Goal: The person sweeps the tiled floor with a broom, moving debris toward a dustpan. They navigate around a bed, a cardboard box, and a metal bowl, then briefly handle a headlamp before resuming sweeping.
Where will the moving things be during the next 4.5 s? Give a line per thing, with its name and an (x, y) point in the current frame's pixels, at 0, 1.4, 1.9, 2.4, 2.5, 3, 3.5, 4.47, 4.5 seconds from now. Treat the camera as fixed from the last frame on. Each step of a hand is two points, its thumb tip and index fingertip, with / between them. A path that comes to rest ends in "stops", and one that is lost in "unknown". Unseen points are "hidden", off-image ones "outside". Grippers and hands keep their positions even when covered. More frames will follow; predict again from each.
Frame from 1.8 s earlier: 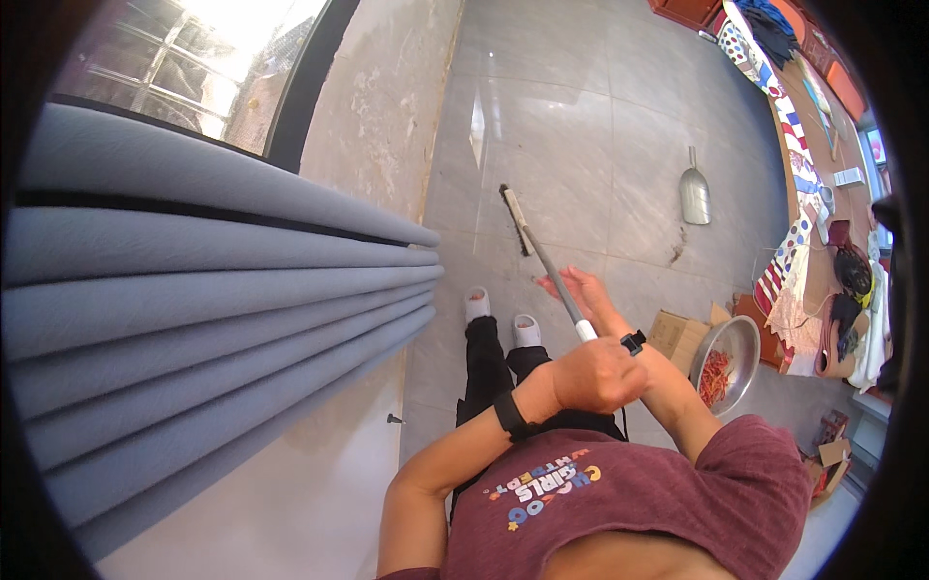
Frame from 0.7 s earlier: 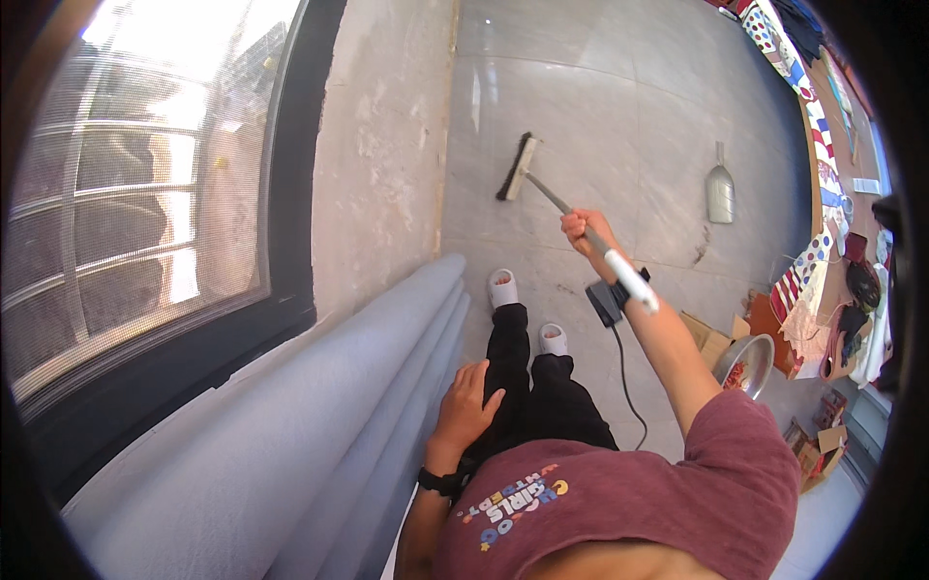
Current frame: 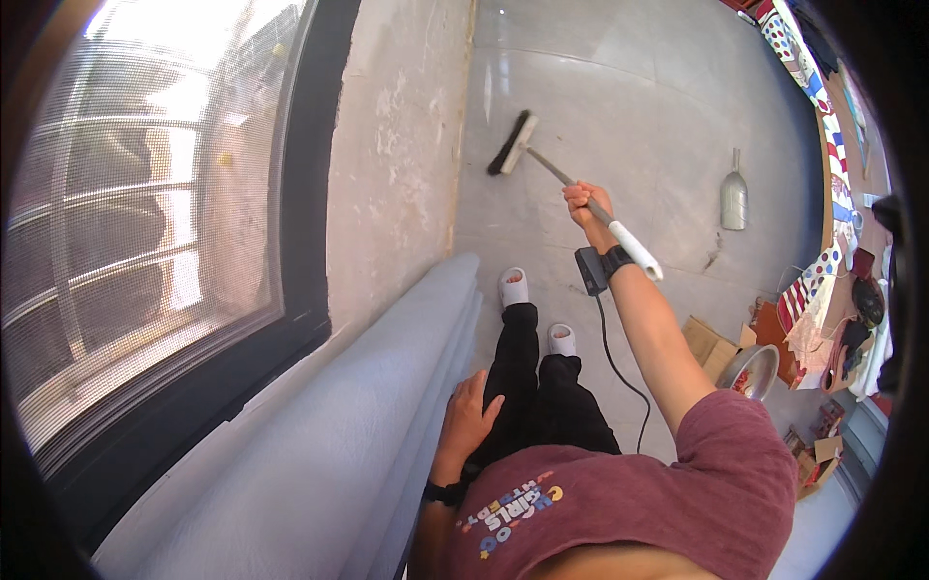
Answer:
long-handled broom: (563, 178) (620, 235) (621, 282) (676, 294) (667, 329) (591, 304) (683, 321) (652, 357) (653, 357)
left hand: (499, 397)/(483, 372) (494, 398)/(483, 376) (524, 411)/(514, 387) (535, 395)/(527, 372) unknown
right hand: (578, 179)/(581, 186) (630, 270)/(621, 271) (621, 295)/(620, 305) (672, 340)/(664, 343) (664, 369)/(654, 371) (594, 300)/(593, 308) (678, 350)/(669, 355) (646, 413)/(637, 419) (647, 412)/(638, 418)

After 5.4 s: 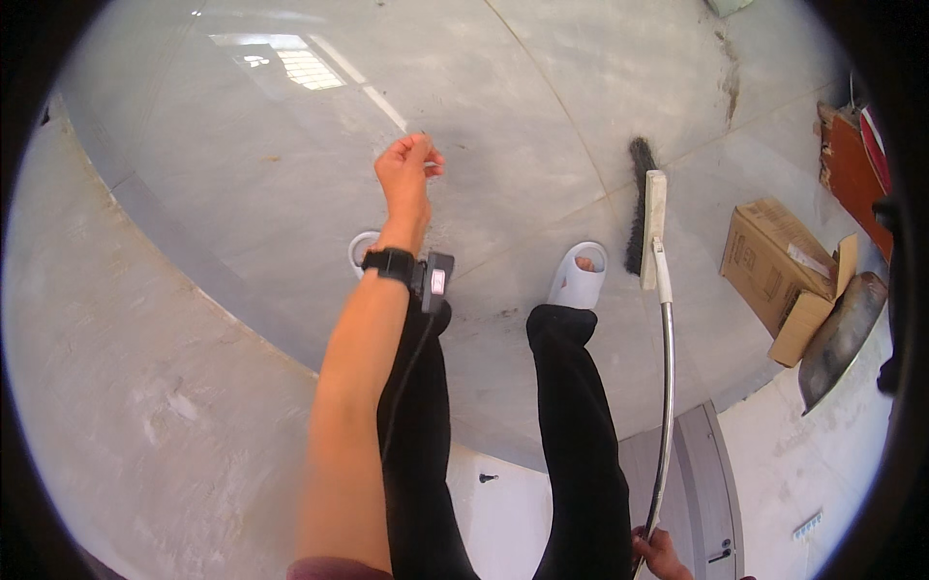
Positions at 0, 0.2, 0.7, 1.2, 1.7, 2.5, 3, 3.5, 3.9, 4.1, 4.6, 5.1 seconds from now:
long-handled broom: (669, 377) (667, 378) (670, 397) (675, 408) (680, 436) (605, 524) (534, 519) (541, 548) (437, 567) outside outside (493, 550)
small bit of debris: (422, 138) (408, 165) (266, 309) outside hidden hidden hidden hidden hidden hidden hidden hidden
left hand: (424, 135)/(430, 144) (399, 164)/(411, 168) (244, 316)/(277, 305) outside unknown
right hand: (633, 539)/(629, 542) (634, 532)/(631, 535) (644, 519)/(640, 524) (655, 511)/(652, 518) (661, 517)/(656, 517) (589, 542)/(585, 553) (513, 534)/(511, 541) (523, 564)/(517, 570) (417, 559)/(416, 570) (317, 576)/outside outside (454, 558)/(457, 549)

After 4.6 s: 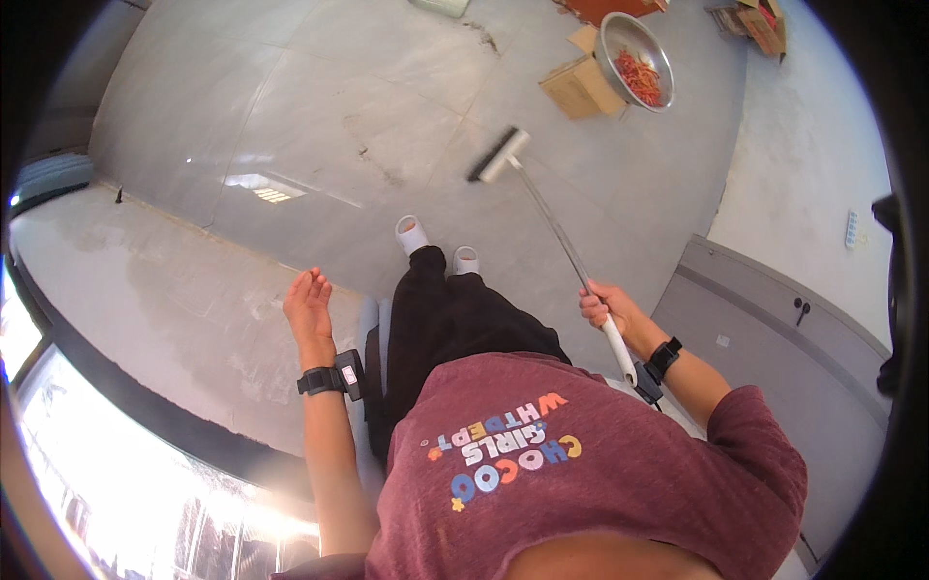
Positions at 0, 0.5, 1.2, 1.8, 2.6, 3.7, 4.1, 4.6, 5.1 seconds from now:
long-handled broom: (560, 239) (515, 264) (580, 213) (502, 117) (575, 33) (574, 6) (573, 7) (573, 2) outside
brown cardboard scrap: hidden hidden hidden hidden hidden hidden outside (415, 52) (415, 52)
left hand: (305, 275)/(305, 271) (310, 270)/(309, 268) (310, 258)/(307, 257) (308, 274)/(306, 274) (305, 212)/(303, 214) (300, 202)/(298, 206) (323, 157)/(320, 160) (315, 128)/(314, 131) (338, 120)/(338, 122)
right hand: (589, 280)/(585, 293) (498, 289)/(496, 284) (588, 249)/(584, 257) (505, 151)/(511, 158) (566, 58)/(563, 61) (567, 22)/(565, 26) (585, 33)/(589, 40) (559, 26)/(564, 32) (620, 22)/(630, 28)

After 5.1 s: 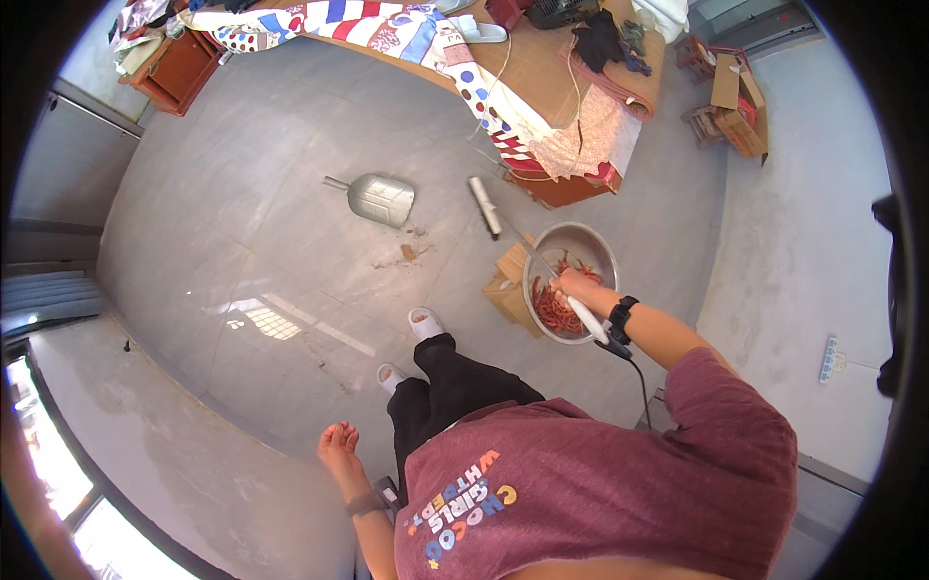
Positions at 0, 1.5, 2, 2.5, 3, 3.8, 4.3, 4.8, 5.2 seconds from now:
long-handled broom: (533, 254) (487, 244) (431, 315) (466, 309) (369, 343) (438, 222) (423, 193) (378, 222) (317, 202)
gray metal dustpan: (379, 199) (379, 199) (373, 201) (352, 206) (352, 206) (352, 206) (352, 206) (340, 204) (282, 221)
brown cardboard scrap: (408, 252) (408, 252) (408, 252) (408, 252) (297, 345) (282, 353) stops
left hand: (336, 425)/(336, 425) (326, 420)/(327, 420) (300, 453)/(301, 453) (294, 444)/(295, 444) (307, 454)/(306, 454) (283, 404)/(283, 404) (297, 301)/(298, 301) (260, 285)/(261, 285) (242, 286)/(243, 285)
right hand: (548, 282)/(556, 289) (505, 270)/(509, 278) (440, 344)/(443, 347) (478, 337)/(483, 347) (411, 362)/(422, 368) (436, 249)/(440, 252) (453, 215)/(461, 224) (387, 253)/(395, 256) (347, 226)/(355, 232)

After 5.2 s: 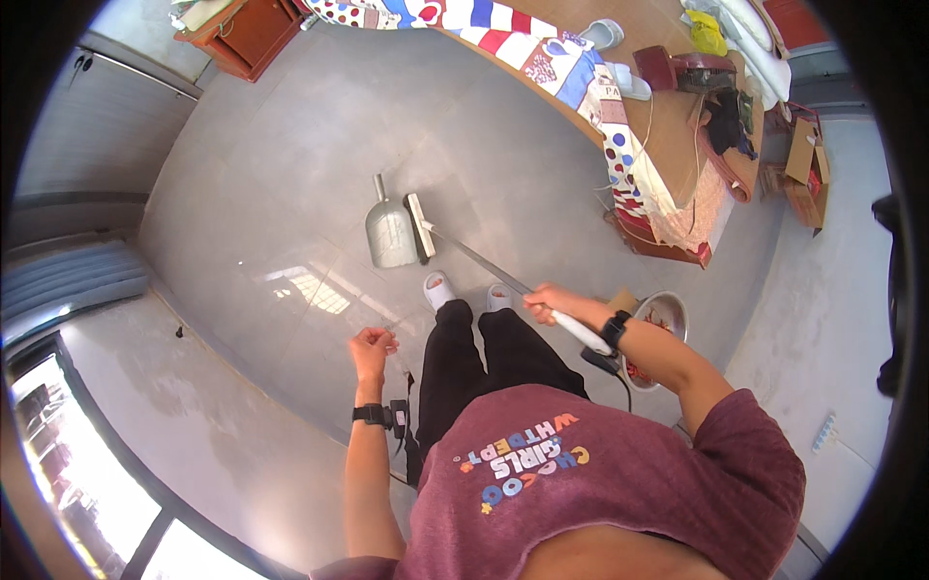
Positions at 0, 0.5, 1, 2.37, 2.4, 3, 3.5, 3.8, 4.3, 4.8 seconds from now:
long-handled broom: (488, 265) (581, 186) (488, 153) (554, 151) (558, 149) (596, 155) (592, 164) (592, 165) (595, 159) (572, 170)
left hand: (388, 334)/(387, 332) (410, 306)/(409, 305) (457, 221)/(457, 222) (452, 139)/(452, 139) (449, 141)/(449, 141) (458, 146)/(459, 147) (507, 150)/(508, 151) (513, 163)/(514, 164) (492, 165)/(492, 164) (455, 144)/(459, 144)
right hand: (521, 300)/(528, 307) (582, 208)/(587, 219) (506, 186)/(514, 188) (558, 232)/(558, 238) (560, 227)/(560, 234) (577, 185)/(576, 195) (567, 201)/(564, 209) (564, 202)/(562, 211) (556, 211)/(555, 218) (541, 201)/(545, 205)

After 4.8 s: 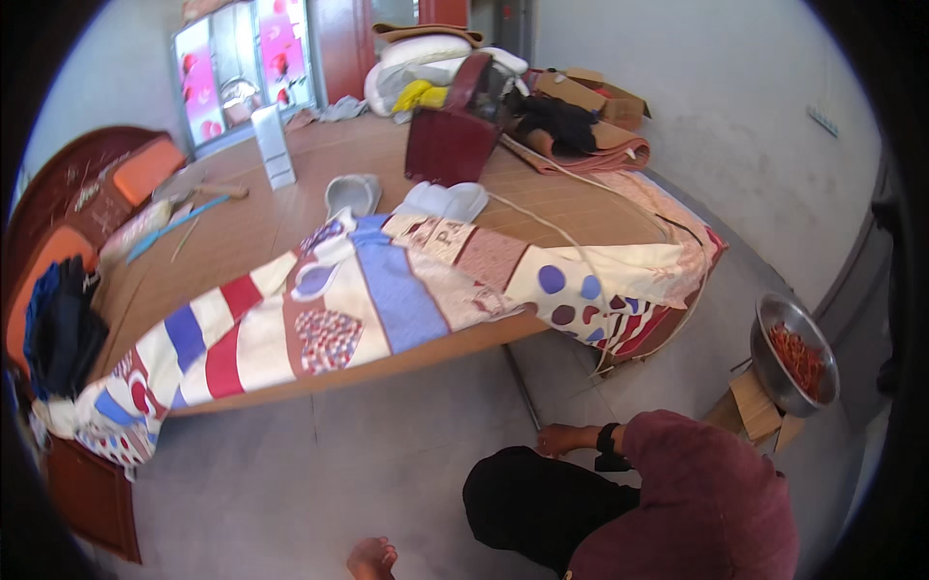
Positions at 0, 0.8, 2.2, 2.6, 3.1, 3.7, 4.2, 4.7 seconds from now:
headlamp with blue strap: hidden hidden (603, 101) (603, 55) (376, 496) outside (366, 563) (361, 539)
left hand: (374, 547)/(378, 541) (376, 420)/(381, 413) (511, 309)/(509, 291) (500, 287)/(498, 277) (381, 542)/(379, 531) outside (351, 561)/(367, 556) (353, 543)/(359, 532)
right hand: (541, 458)/(548, 453) (627, 120)/(635, 123) (610, 112)/(605, 112) (612, 44)/(606, 46) (401, 515)/(380, 519) outside (425, 568)/(412, 551) (359, 533)/(374, 533)

